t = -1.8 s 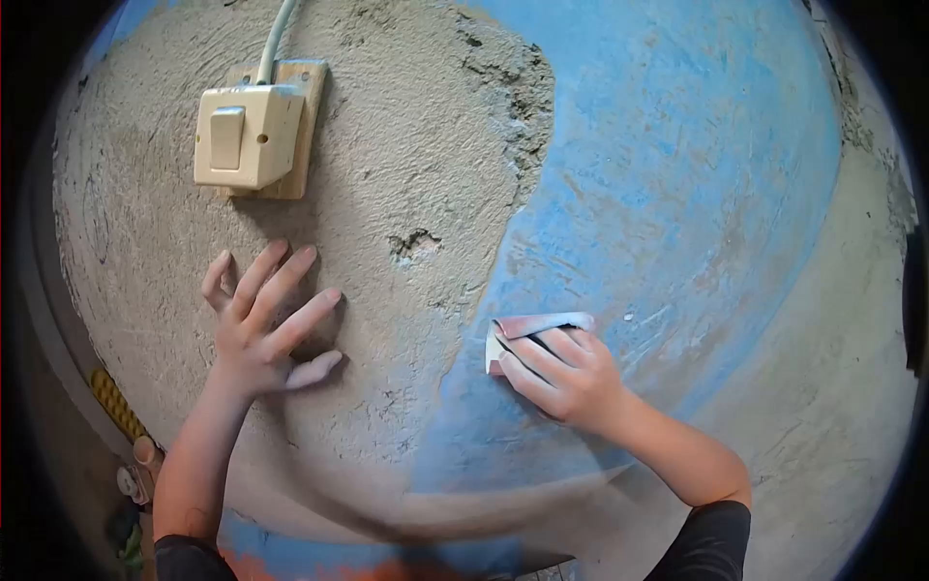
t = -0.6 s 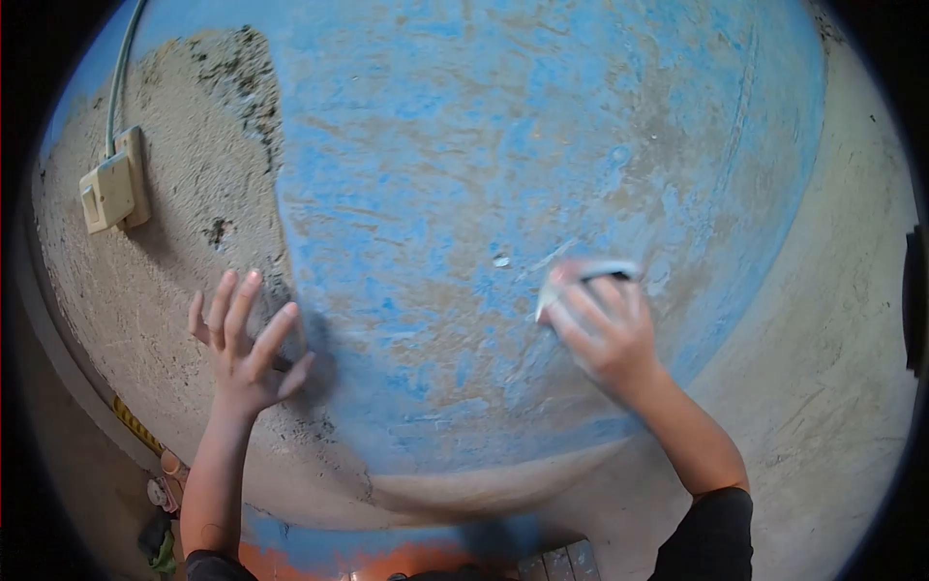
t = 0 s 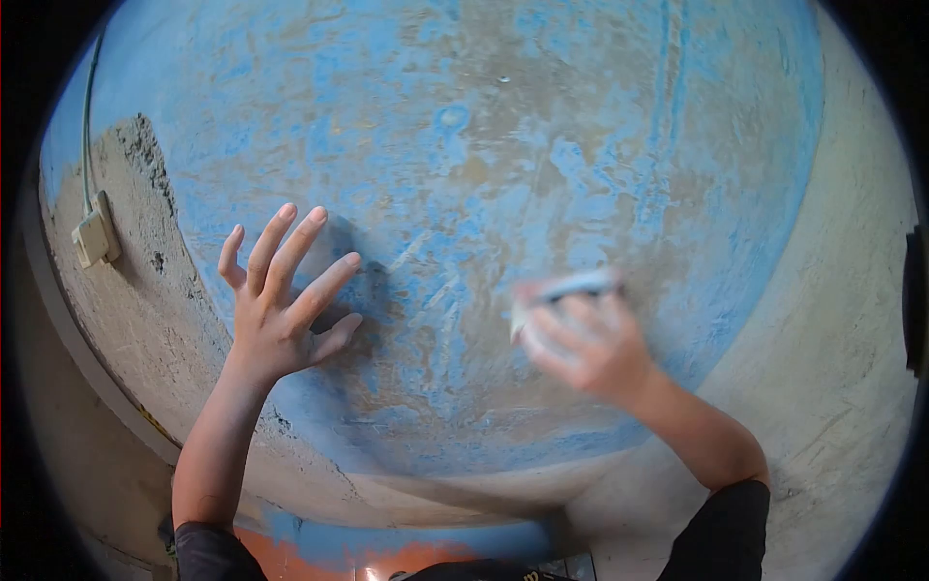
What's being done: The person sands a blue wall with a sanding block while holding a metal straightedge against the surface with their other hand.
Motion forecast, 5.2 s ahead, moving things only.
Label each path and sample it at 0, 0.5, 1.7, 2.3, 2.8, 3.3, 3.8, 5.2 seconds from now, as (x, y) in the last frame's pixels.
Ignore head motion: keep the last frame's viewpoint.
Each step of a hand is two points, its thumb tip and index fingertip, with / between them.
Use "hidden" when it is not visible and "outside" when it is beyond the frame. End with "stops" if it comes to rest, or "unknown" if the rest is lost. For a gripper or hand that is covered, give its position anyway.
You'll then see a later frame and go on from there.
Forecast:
folded sandpaper sanding pad: (562, 298) (683, 222) (563, 395) (485, 404) (483, 403) (440, 412) (391, 406) (403, 410)
left hand: (342, 309)/(354, 260) (356, 309)/(374, 253) (388, 476)/(349, 455) (326, 468)/(290, 449) (252, 438)/(215, 421) (250, 426)/(214, 404) (255, 433)/(218, 406) unknown
right hand: (547, 322)/(545, 316) (650, 244)/(661, 226) (546, 409)/(551, 395) (480, 415)/(473, 401) (464, 400)/(470, 385) (428, 407)/(431, 397) (373, 408)/(372, 394) (374, 407)/(375, 392)

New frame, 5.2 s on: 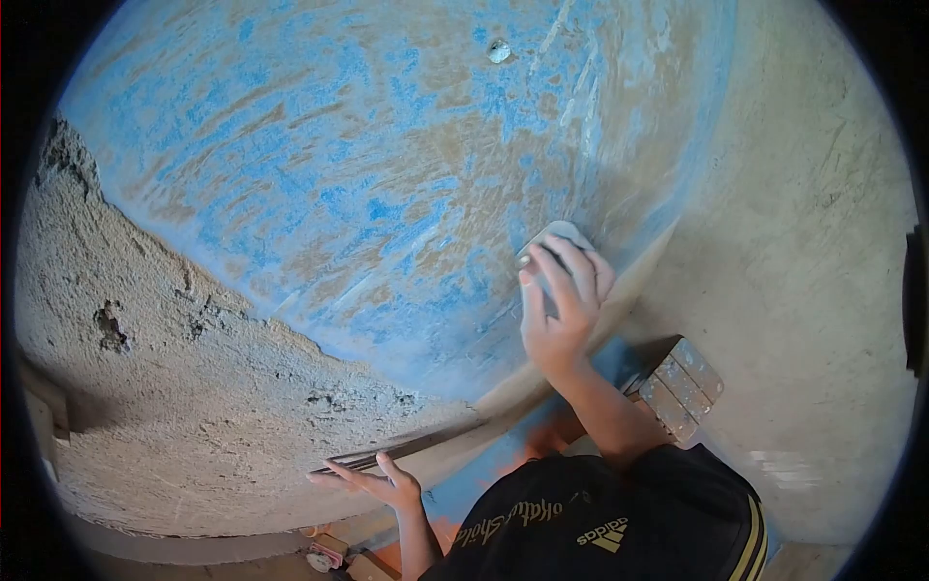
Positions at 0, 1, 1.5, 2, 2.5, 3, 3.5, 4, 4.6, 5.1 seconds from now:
folded sandpaper sanding pad: (562, 254) (554, 262) (577, 239) (645, 179) (687, 150) (682, 151) (682, 124) (698, 95) (629, 2) outside
right hand: (520, 281)/(518, 259) (526, 283)/(524, 258) (555, 257)/(549, 239) (628, 200)/(629, 180) (658, 166)/(666, 148) (653, 178)/(663, 144) (670, 158)/(669, 117) (674, 125)/(675, 82) (636, 60)/(621, 6) outside

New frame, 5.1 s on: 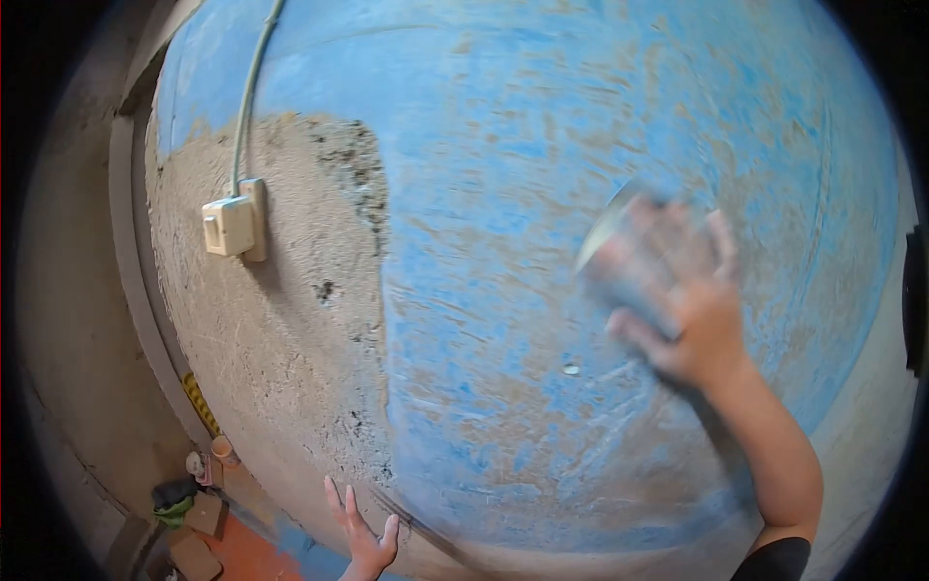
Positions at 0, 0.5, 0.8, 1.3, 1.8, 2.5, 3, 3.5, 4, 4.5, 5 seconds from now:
folded sandpaper sanding pad: (639, 250) (438, 326) (441, 351) (511, 251) (497, 316) (505, 383) (584, 371) (685, 378) (675, 440) (740, 411) (635, 396)
left hand: (391, 519)/(347, 484) (352, 524)/(312, 489) (344, 485)/(302, 447) (358, 487)/(322, 449) unknown
right hand: (609, 335)/(597, 271) (452, 374)/(409, 313) (451, 405)/(401, 365) (465, 359)/(460, 292) (463, 394)/(443, 334) (492, 425)/(467, 387) (547, 408)/(554, 357) (660, 415)/(664, 380) (672, 460)/(680, 427) (689, 439)/(725, 401) (625, 435)/(631, 386)

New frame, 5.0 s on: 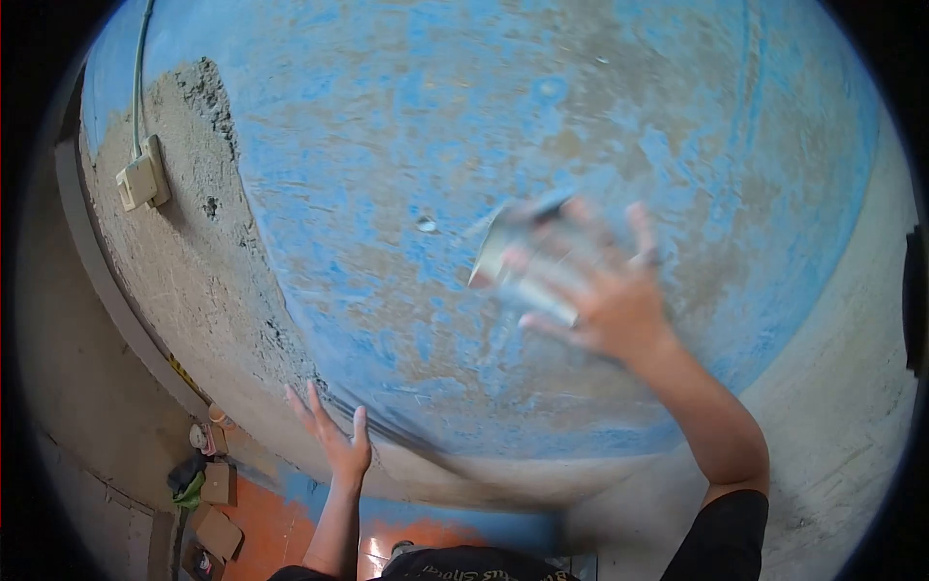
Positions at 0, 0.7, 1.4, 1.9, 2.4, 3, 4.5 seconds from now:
folded sandpaper sanding pad: (530, 259) (482, 227) (531, 342) (599, 367) (637, 394) (726, 393) (580, 370)
left hand: (358, 408)/(308, 380) (305, 398)/(268, 367) (327, 435)/(296, 392) (336, 430)/(302, 390) (395, 423)/(348, 388) (449, 415)/(397, 390) unknown
right hand: (529, 310)/(518, 245) (447, 283)/(443, 222) (482, 361)/(527, 331) (540, 380)/(573, 352) (604, 394)/(633, 372) (695, 396)/(687, 385) (532, 380)/(568, 355)

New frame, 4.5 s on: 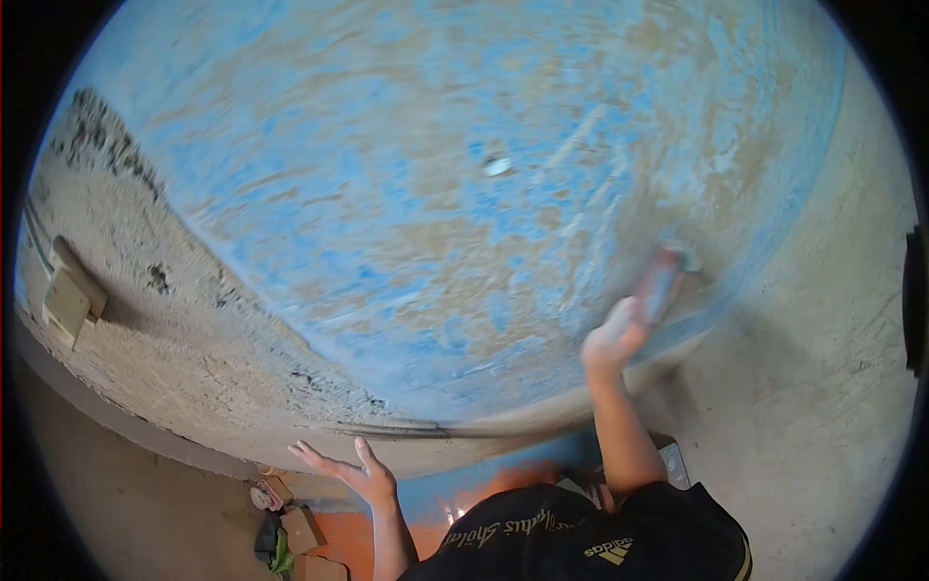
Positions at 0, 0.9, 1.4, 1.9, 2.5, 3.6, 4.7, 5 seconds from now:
folded sandpaper sanding pad: (663, 280) (458, 341) (605, 311) (558, 327) (687, 278) (726, 265) (729, 279) (723, 287)
right hand: (619, 307)/(644, 268) (452, 362)/(460, 322) (543, 327)/(558, 307) (533, 345)/(556, 310) (682, 290)/(690, 264) (737, 272)/(740, 248) (725, 289)/(721, 276) (717, 296)/(716, 275)

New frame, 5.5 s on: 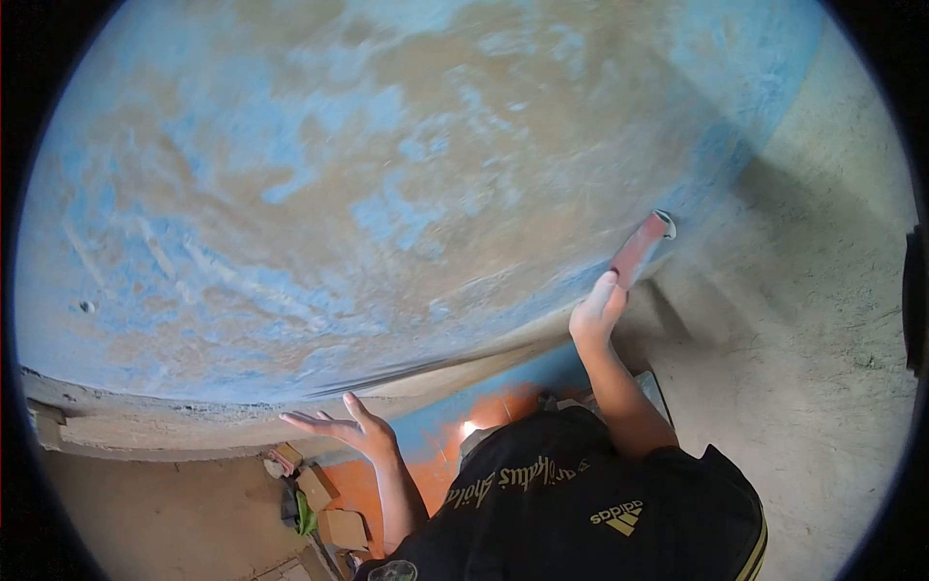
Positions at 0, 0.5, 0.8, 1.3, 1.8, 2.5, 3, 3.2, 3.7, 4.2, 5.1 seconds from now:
folded sandpaper sanding pad: (643, 245) (505, 305) (476, 322) (355, 361) (329, 370) (546, 275) (616, 235) (624, 227) (693, 197) (758, 150) (715, 151)
left hand: (342, 392)/(285, 413) (269, 419)/(230, 436) unknown
right hand: (606, 271)/(614, 237) (456, 332)/(485, 287) (414, 341)/(441, 301) (353, 376)/(351, 347) (339, 378)/(343, 348) (463, 296)/(510, 259) (584, 249)/(624, 209) (615, 238)/(642, 199) (670, 207)/(686, 175) (713, 167)/(708, 142) (644, 180)/(636, 156)

